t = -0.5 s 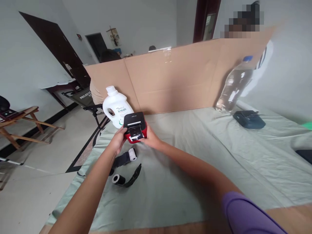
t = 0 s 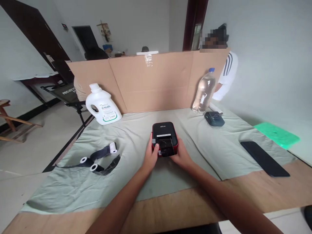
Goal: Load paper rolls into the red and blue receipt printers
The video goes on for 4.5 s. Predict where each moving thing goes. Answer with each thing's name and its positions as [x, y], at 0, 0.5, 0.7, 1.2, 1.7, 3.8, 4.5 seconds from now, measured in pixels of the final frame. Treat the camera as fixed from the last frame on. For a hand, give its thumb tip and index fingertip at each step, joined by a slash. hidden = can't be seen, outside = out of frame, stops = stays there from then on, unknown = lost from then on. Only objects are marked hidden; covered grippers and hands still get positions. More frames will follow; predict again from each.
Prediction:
white paper roll with black strip: [113, 148] [113, 148] [113, 148] [113, 148] [113, 148] [102, 140] [142, 133]
left hand: [157, 142]/[153, 132] [158, 147]/[151, 135] [154, 147]/[153, 138] [151, 144]/[153, 147] [152, 145]/[155, 145] [155, 146]/[157, 144] [147, 149]/[145, 150]

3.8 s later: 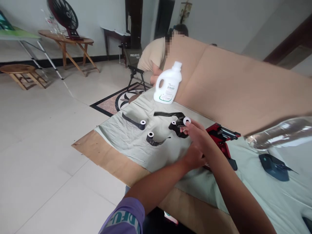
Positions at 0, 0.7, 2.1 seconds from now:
white paper roll with black strip: [186, 122] [221, 140] [216, 146]
left hand: [210, 155]/[211, 153] [219, 157]/[218, 156] [216, 167]/[220, 163]
right hand: [184, 123]/[180, 122] [225, 138]/[220, 140] [219, 149]/[213, 146]

